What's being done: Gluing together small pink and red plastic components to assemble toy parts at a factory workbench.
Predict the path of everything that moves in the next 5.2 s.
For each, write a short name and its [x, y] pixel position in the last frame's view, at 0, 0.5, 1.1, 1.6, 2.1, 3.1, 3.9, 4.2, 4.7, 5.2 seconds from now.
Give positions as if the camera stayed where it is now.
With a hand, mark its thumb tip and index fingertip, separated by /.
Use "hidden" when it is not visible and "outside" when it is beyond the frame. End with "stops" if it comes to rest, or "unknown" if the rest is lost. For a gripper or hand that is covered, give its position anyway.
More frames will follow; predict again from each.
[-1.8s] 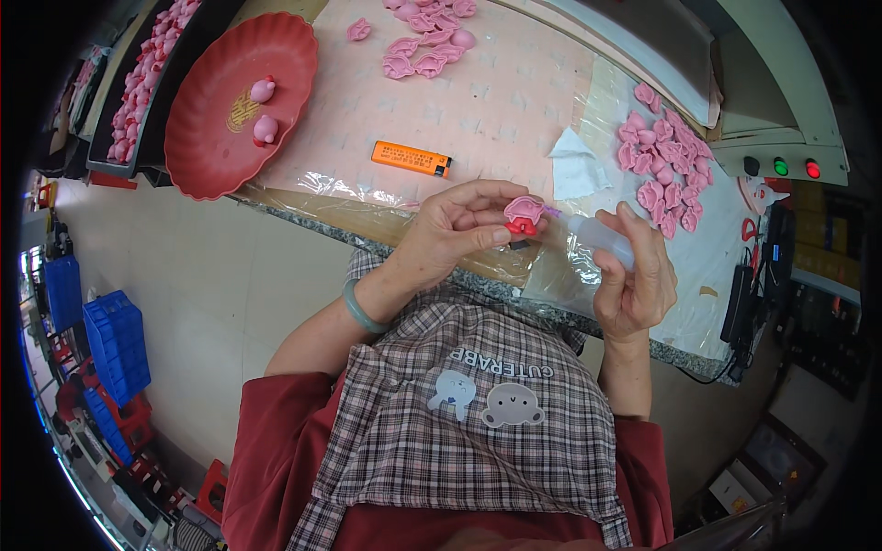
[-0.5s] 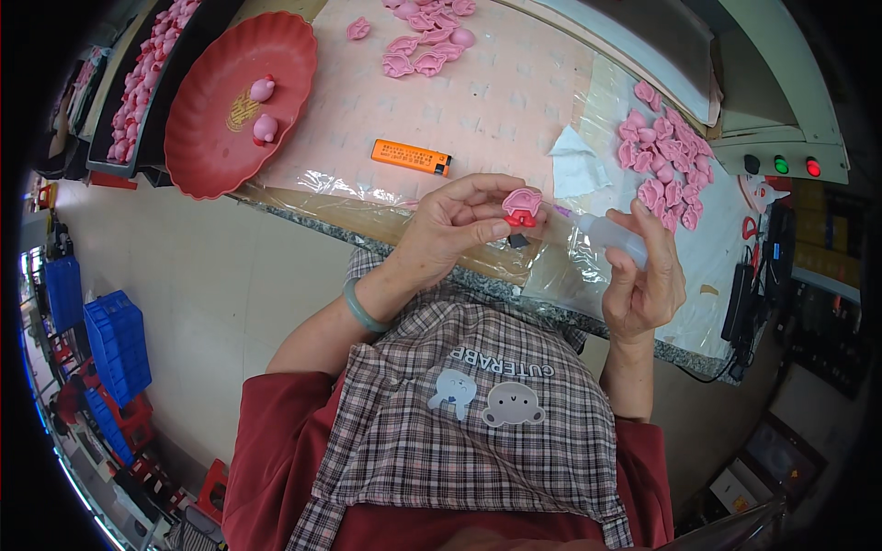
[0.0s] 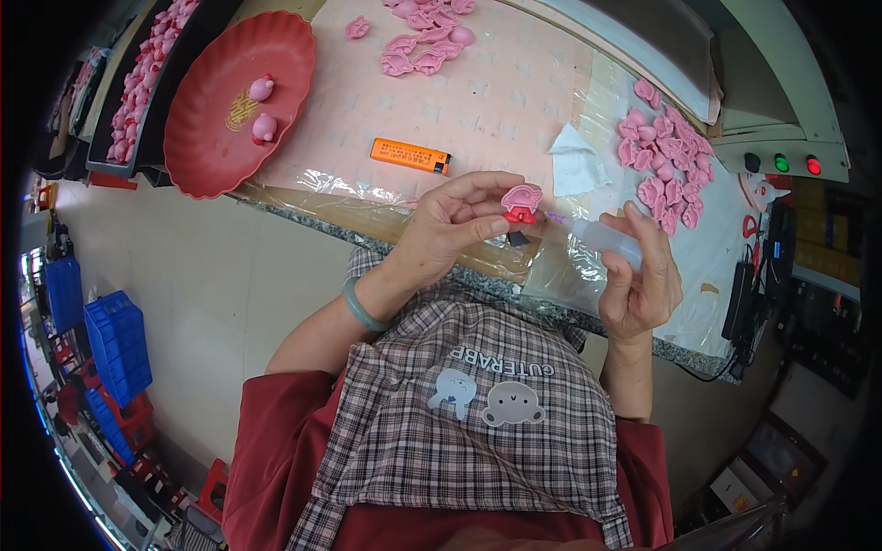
small glue bottle with purple nozzle: [604, 240] [600, 239] [605, 235] [602, 235] [608, 235] [608, 233] [512, 131] stops
rounded pink toy shell half: hidden hidden hidden hidden hidden hidden hidden [633, 155] [592, 170] [580, 179]
right hand: [600, 245]/[634, 203] [599, 245]/[625, 200] [599, 233]/[631, 192] [595, 235]/[629, 192] [606, 234]/[627, 193] [609, 231]/[626, 191] [531, 144]/[537, 113] [622, 157]/[635, 158] [603, 170]/[596, 179] [595, 183]/[600, 171]

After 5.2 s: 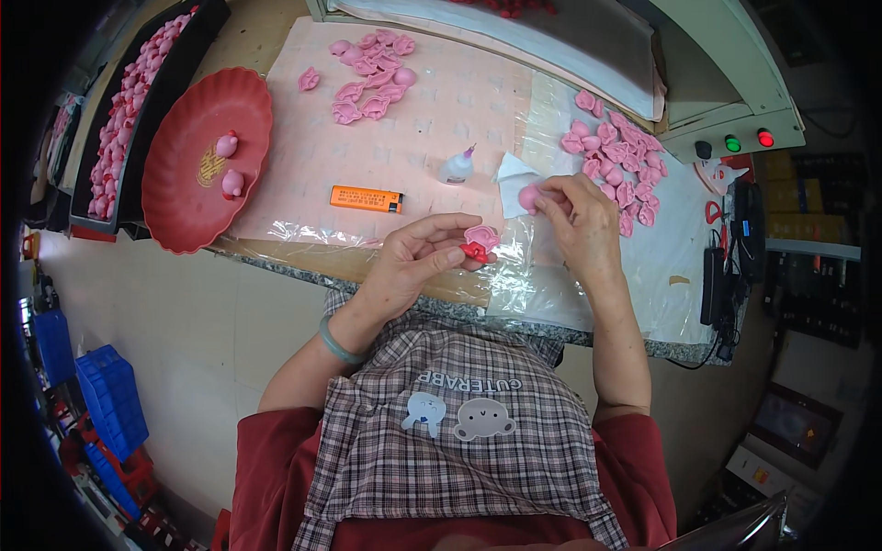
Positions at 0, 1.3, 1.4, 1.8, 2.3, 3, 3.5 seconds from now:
rounded pink toy shell half: [529, 198] [494, 251] [494, 252] [489, 251] [476, 234] [481, 230] [472, 236]
right hand: [544, 200]/[548, 188] [502, 268]/[498, 237] [501, 267]/[498, 239] [499, 264]/[493, 243] [486, 261]/[478, 221] [486, 248]/[481, 213] [484, 253]/[477, 221]

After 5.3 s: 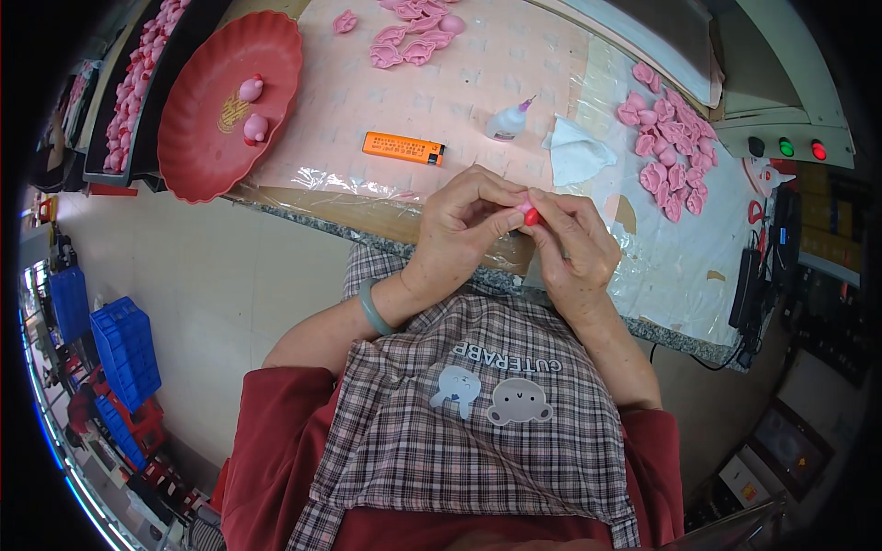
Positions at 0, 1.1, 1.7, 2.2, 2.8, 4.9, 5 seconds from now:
pink toy shell with red feet attached: [528, 212] [516, 207] [518, 207] [519, 214] [520, 212] [509, 205] [504, 204]
rounded pink toy shell half: [525, 208] [519, 209] [521, 208] [521, 215] [522, 213] [510, 205] [506, 204]
right hand: [538, 222]/[534, 191] [522, 228]/[537, 196] [527, 220]/[538, 192] [523, 225]/[531, 193] [523, 221]/[528, 189] [534, 202]/[537, 189] [529, 209]/[533, 197]

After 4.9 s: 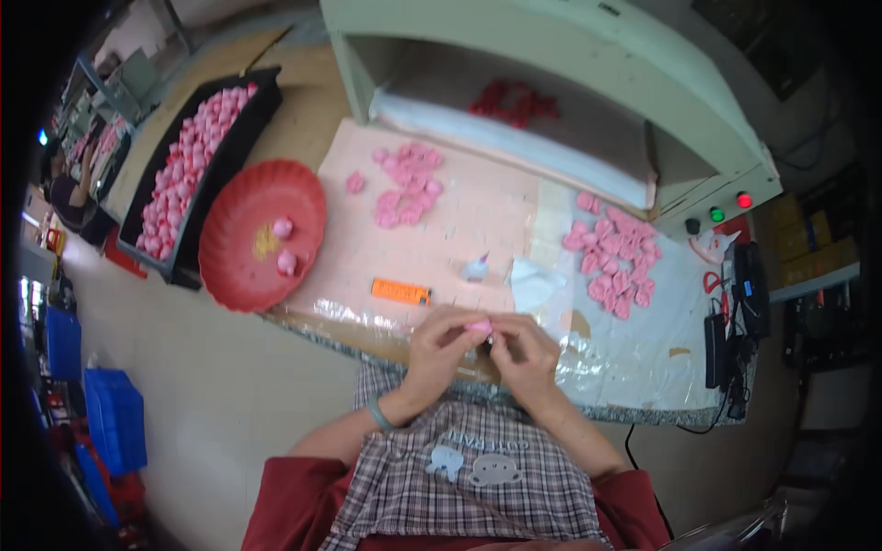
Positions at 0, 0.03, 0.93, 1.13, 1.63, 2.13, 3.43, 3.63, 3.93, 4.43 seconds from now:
pink toy shell with red feet attached: [480, 328] [476, 328] [478, 317] [474, 312] [494, 310] [483, 313] [487, 333] [489, 331] [484, 329] [407, 299]
rounded pink toy shell half: [481, 328] [478, 328] [479, 318] [476, 312] [495, 310] [484, 313] [489, 334] [490, 332] [487, 330] [410, 299]
left hand: [478, 335]/[481, 317] [478, 336]/[481, 317] [481, 325]/[483, 307] [477, 319]/[479, 303] [494, 320]/[496, 304] [485, 324]/[485, 309] [481, 339]/[480, 324] [484, 337]/[481, 325] [475, 334]/[474, 319] [401, 309]/[400, 286]
right hand: [499, 324]/[499, 314] [496, 329]/[497, 320] [496, 324]/[495, 316] [491, 319]/[491, 312] [504, 319]/[505, 314] [496, 320]/[497, 315] [487, 339]/[488, 311] [489, 338]/[492, 309] [484, 341]/[489, 307] [509, 301]/[514, 265]

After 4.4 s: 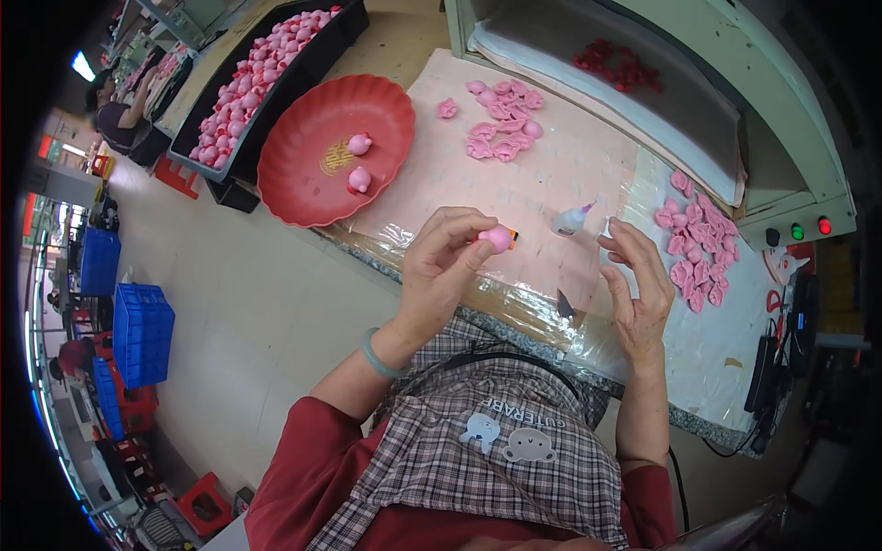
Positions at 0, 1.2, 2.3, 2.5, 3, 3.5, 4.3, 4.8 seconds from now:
pink toy shell with red feet attached: [495, 240] [389, 145] stops
rounded pink toy shell half: [499, 240] [386, 145] stops
hollow pink toy shell half: [506, 152] [501, 148] [518, 211] [527, 235] [549, 280] [556, 295] stops
red plastic toy feet piece: hidden hidden [644, 113] [652, 150] [629, 259] [586, 286] [565, 301] [565, 297]
left hand: [488, 248]/[493, 223] [493, 151]/[501, 135] [517, 225]/[524, 197] [526, 251]/[535, 217] [545, 294]/[558, 262] [549, 308]/[564, 277] [551, 306]/[557, 282] [548, 296]/[551, 283]
right hand: [602, 264]/[615, 226] [672, 173]/[667, 159] [647, 118]/[650, 110] [657, 155]/[659, 146] [628, 262]/[626, 244] [582, 291]/[577, 273] [562, 312]/[565, 292] [558, 315]/[562, 288]

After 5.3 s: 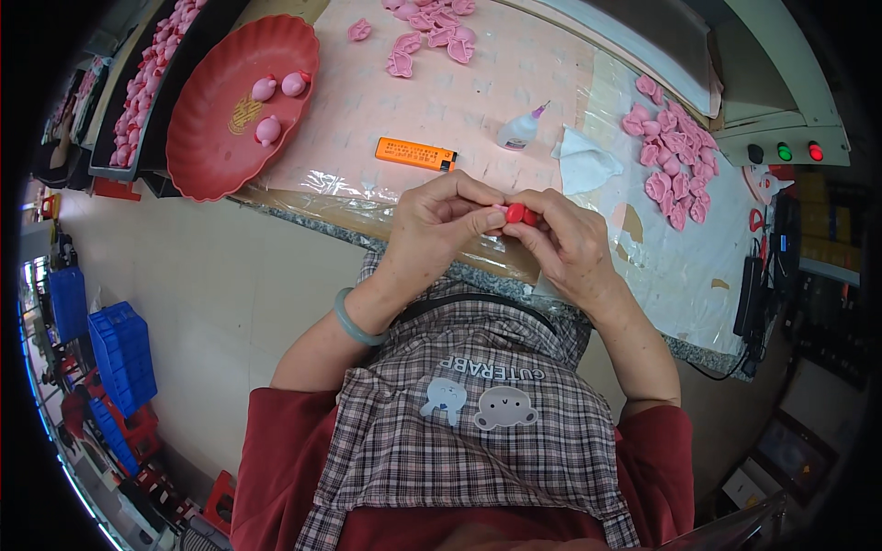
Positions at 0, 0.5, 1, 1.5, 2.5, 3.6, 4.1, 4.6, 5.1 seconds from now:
small glue bottle with purple nozzle: [520, 131] [520, 131] [520, 131] [520, 131] [520, 131] [596, 148] [616, 198] [612, 206] [602, 209]
hollow pink toy shell half: [500, 215] [515, 212] [515, 192] [534, 199] [509, 193] [512, 182] [523, 193] stops
red plastic toy feet piece: [521, 214] [529, 215] [535, 204] [537, 215] [508, 211] [508, 201] [517, 212] stops
left hand: [499, 214]/[498, 203] [507, 213]/[505, 207] [523, 212]/[514, 185] [517, 226]/[527, 180] [496, 216]/[498, 167] [491, 202]/[508, 156] [507, 215]/[522, 174] stops
right hand: [509, 228]/[518, 202] [521, 221]/[522, 200] [528, 204]/[522, 184] [536, 220]/[544, 184] [510, 220]/[519, 181] [592, 160]/[593, 120] [600, 208]/[619, 161] [613, 210]/[641, 155] [595, 218]/[632, 157]

